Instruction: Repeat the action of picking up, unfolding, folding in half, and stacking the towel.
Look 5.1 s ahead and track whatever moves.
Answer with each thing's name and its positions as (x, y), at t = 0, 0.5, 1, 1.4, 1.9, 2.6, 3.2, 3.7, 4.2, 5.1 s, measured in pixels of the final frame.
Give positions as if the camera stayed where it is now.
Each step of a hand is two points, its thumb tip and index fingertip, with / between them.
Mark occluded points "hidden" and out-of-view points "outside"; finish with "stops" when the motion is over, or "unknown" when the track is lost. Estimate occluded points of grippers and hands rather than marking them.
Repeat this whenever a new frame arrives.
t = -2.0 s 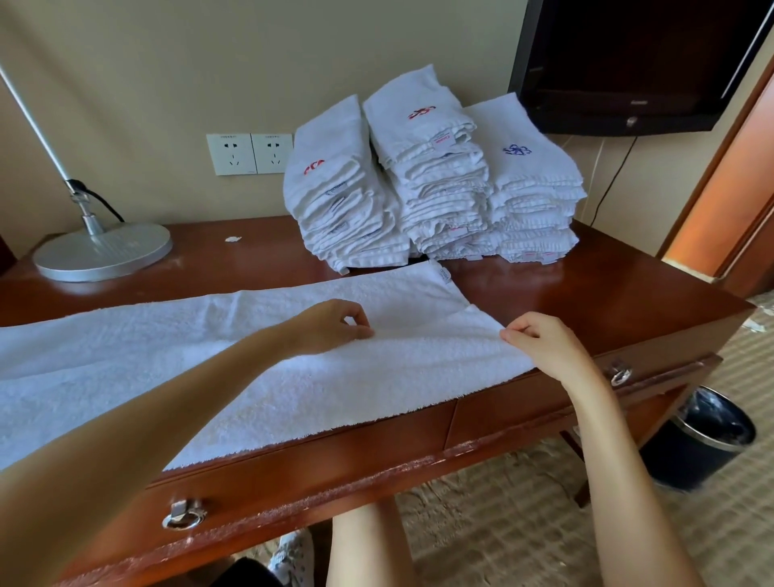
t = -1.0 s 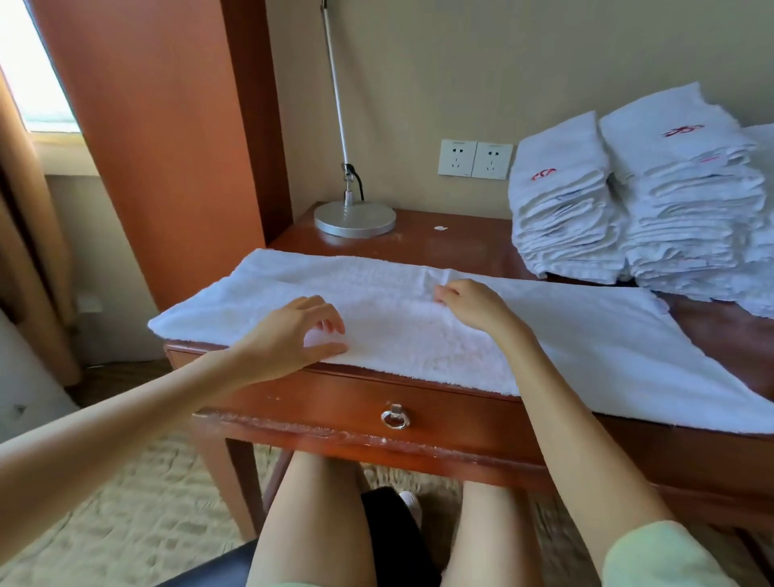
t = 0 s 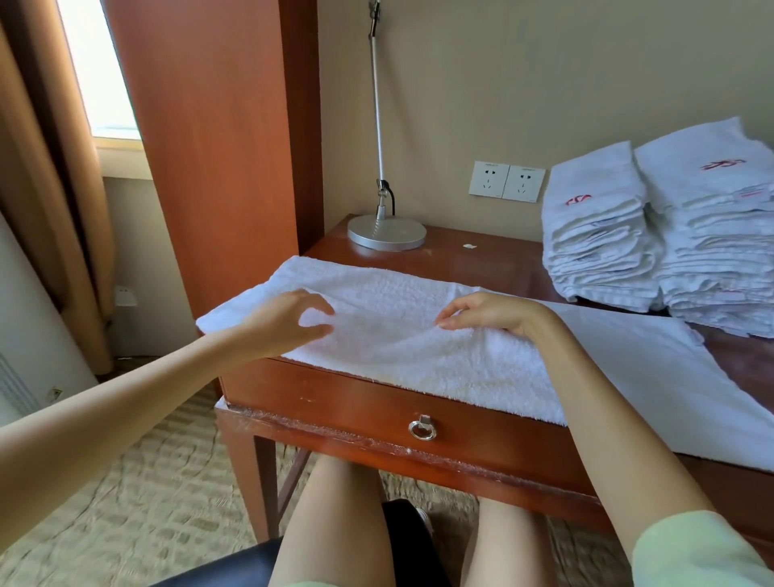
white towel with red flower logo: (472, 357) (463, 334) (461, 340) (460, 339) (463, 336) (454, 357) (446, 349) (439, 364) (452, 362) (508, 391)
left hand: (332, 325)/(334, 310) (228, 309)/(224, 303) (204, 315)/(201, 330) (219, 301)/(228, 288) (293, 309)/(293, 288) (322, 265)/(331, 258) (264, 255)/(269, 257) (218, 336)/(214, 332) (429, 357)/(429, 338) (557, 336)/(554, 334)
right hand: (438, 326)/(435, 326) (328, 295)/(337, 303) (296, 304)/(303, 292) (277, 291)/(272, 283) (310, 295)/(313, 279) (417, 280)/(436, 279) (388, 279)/(383, 280) (377, 344)/(370, 340) (468, 352)/(460, 328) (637, 322)/(649, 312)

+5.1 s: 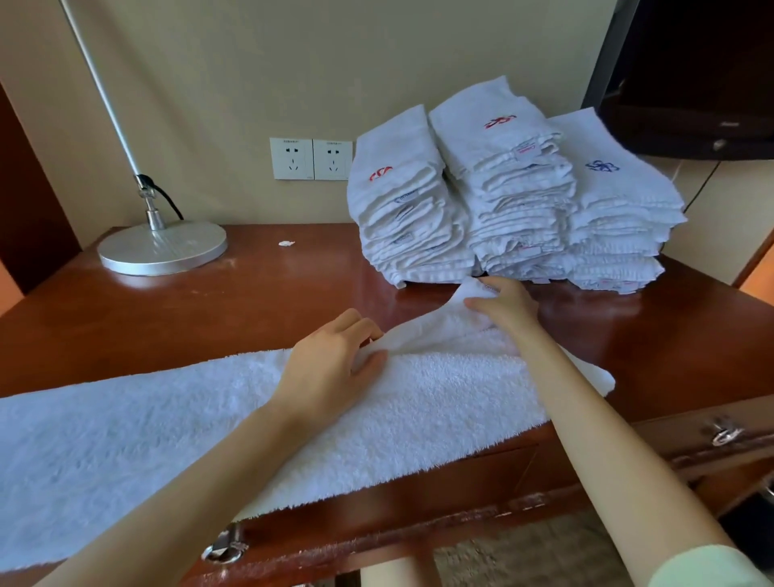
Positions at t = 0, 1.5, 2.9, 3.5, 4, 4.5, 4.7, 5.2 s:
white towel with red flower logo: (351, 424) (312, 411) (363, 378) (366, 388) (372, 389) (281, 396) (253, 402) (216, 427)
left hand: (383, 351)/(380, 347) (428, 436)/(440, 422) (514, 400)/(504, 343) (335, 414)/(337, 344) (158, 333)/(231, 367) (149, 387)/(157, 381) (49, 413)/(66, 400) outside/(24, 357)
right hand: (465, 298)/(474, 283) (537, 334)/(561, 347) (637, 312)/(666, 326) (626, 317)/(660, 315) (278, 343)/(259, 325) (291, 426)/(249, 359) (283, 453)/(225, 386) (174, 460)/(208, 385)

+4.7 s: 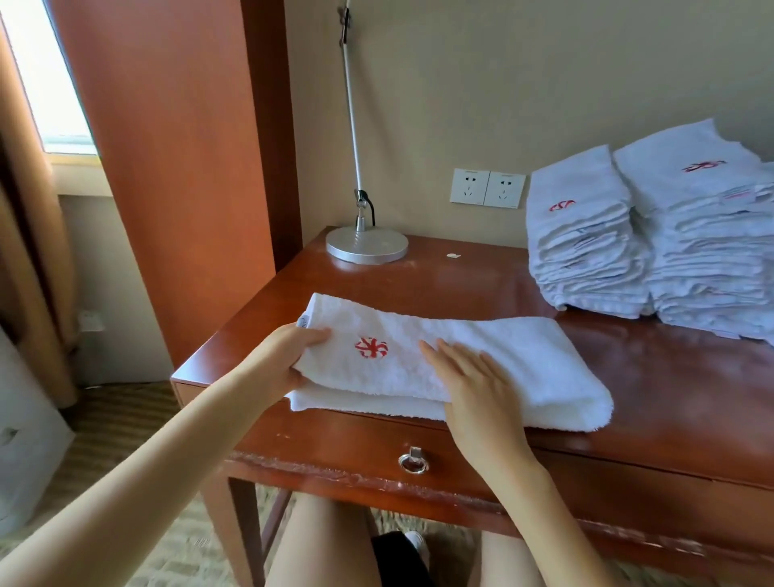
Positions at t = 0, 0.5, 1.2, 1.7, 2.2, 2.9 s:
white towel with red flower logo: (447, 363) (428, 370) (450, 346) (660, 208) (749, 85) (702, 149)
left hand: (335, 332)/(339, 328) (299, 352)/(327, 296) (531, 309)/(517, 274) (685, 102)/(666, 129) (712, 74)/(745, 120) (716, 188)/(753, 191)
right hand: (457, 410)/(428, 347) (425, 374)/(421, 342) (546, 284)/(557, 275) outside/(679, 175) outside/(756, 32) (695, 139)/(695, 152)

